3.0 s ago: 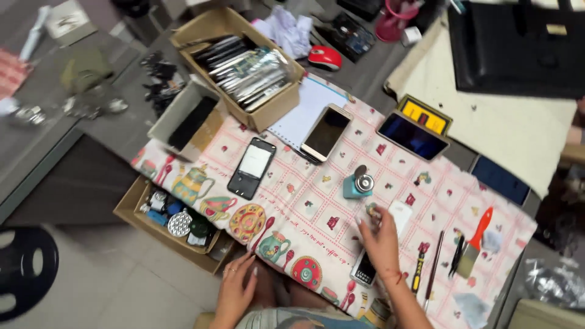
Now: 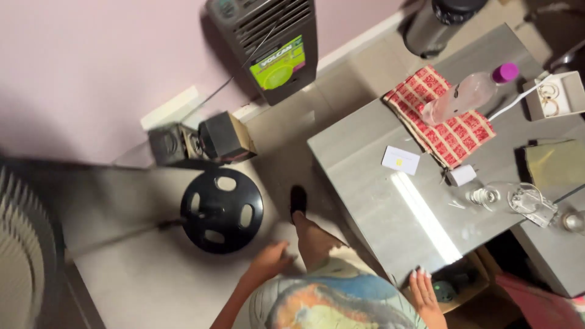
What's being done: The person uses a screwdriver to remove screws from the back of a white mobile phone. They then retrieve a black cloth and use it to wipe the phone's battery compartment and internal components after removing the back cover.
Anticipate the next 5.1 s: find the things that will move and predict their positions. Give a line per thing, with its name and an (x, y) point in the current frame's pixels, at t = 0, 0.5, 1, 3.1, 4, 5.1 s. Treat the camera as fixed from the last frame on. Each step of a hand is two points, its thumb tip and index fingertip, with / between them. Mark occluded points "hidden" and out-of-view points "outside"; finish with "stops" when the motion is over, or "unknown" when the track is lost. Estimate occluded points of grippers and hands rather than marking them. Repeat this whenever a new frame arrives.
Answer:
left hand: (292, 261)/(289, 246) (319, 121)/(324, 122) (377, 72)/(379, 82) outside outside outside

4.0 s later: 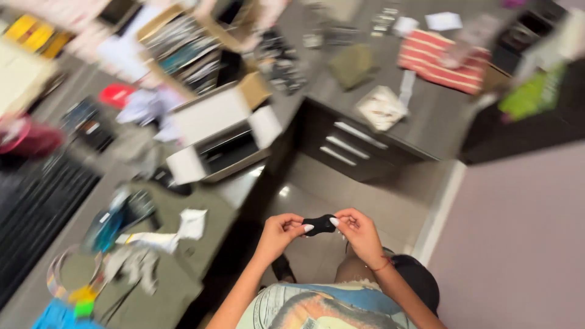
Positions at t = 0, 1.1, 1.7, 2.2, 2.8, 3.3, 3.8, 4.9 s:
black flat pry tool: (320, 225) (559, 109) (575, 12) outside outside outside outside outside
left hand: (309, 230)/(309, 223) (541, 104)/(538, 107) (565, 26)/(549, 21) outside outside outside outside outside
right hand: (335, 224)/(334, 217) (574, 108)/(558, 106) (576, 5)/(567, 10) outside outside outside outside outside

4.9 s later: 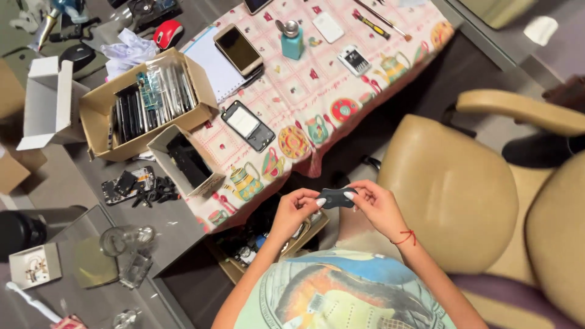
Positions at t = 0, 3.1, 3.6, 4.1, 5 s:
black flat pry tool: (337, 197) (331, 57) stops
tan office chair: (448, 194) hidden (348, 246) (329, 227) hidden

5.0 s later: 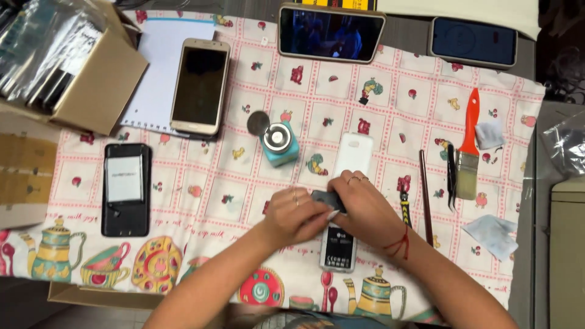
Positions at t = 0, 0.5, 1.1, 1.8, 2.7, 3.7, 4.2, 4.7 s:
black flat pry tool: (329, 200) (338, 202) (376, 195) (380, 206) (382, 192) (514, 128) (521, 102) (520, 101)
left hand: (330, 212)/(329, 210) (322, 195)/(320, 197) (323, 197)/(320, 199) (324, 204)/(320, 210) (330, 292)/(343, 223) (340, 249)/(325, 220) (344, 246)/(332, 218) (344, 250)/(334, 221)
right hand: (329, 214)/(330, 190) (330, 202)/(337, 196) (376, 191)/(374, 192) (380, 197)/(376, 200) (383, 188)/(380, 191) (512, 127)/(498, 118) (515, 106)/(495, 103) (513, 105)/(502, 97)

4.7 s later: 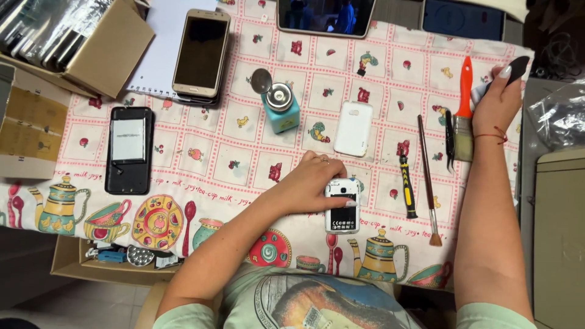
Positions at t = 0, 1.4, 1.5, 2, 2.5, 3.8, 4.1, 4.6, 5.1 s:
black flat pry tool: (516, 69) (356, 158) (356, 161) (353, 178) (338, 186) (328, 188) (331, 189) (329, 189) (334, 188)
white LG phone body: (342, 206) (312, 177) (311, 175) (307, 173) (299, 178) (288, 173) (289, 169) stops
black LG battery: (343, 213) (311, 181) (311, 179) (307, 177) (301, 182) (290, 177) (291, 173) (293, 174) (300, 176)
left hand: (352, 205)/(342, 181) (304, 141)/(336, 142) (300, 142)/(330, 141) (292, 142)/(318, 141) (280, 170)/(300, 150) (259, 154)/(284, 139) (261, 145)/(286, 135) (264, 141)/(290, 134) (290, 149)/(298, 135)
right hand: (510, 71)/(498, 67) (352, 166)/(359, 141) (353, 169)/(364, 149) (350, 179)/(347, 178) (336, 187)/(341, 175) (331, 190)/(335, 182) (333, 190)/(338, 183) (331, 190)/(336, 184) (336, 189)/(342, 182)

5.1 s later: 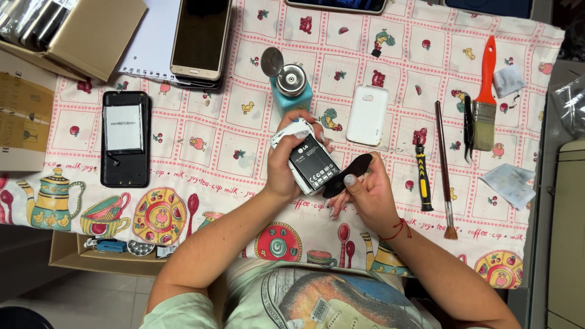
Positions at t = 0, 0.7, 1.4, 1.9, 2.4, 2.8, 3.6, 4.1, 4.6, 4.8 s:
black flat pry tool: (347, 175) (348, 178) (408, 140) (383, 139) (398, 131) (402, 133) (411, 144) (411, 149) (405, 145) (405, 146)
white LG phone body: (304, 157) (310, 162) (314, 155) (317, 158) (330, 163) (345, 165) (351, 159) stops
black LG battery: (314, 164) (320, 170) (387, 135) (365, 126) stops
left hand: (303, 135)/(311, 118) (318, 143)/(326, 127) (298, 117)/(327, 119) (288, 111)/(330, 122) (349, 161)/(336, 136) (362, 162)/(360, 144) (352, 168)/(356, 146) (346, 166)/(356, 147) stops
right hand: (350, 177)/(356, 170) (350, 179)/(351, 179) (413, 131)/(410, 133) (383, 134)/(381, 139) (389, 137)/(397, 135) (390, 139)/(392, 133) (393, 152)/(392, 142) (393, 156)/(390, 149) (389, 155)/(385, 148) (387, 159)/(382, 151)

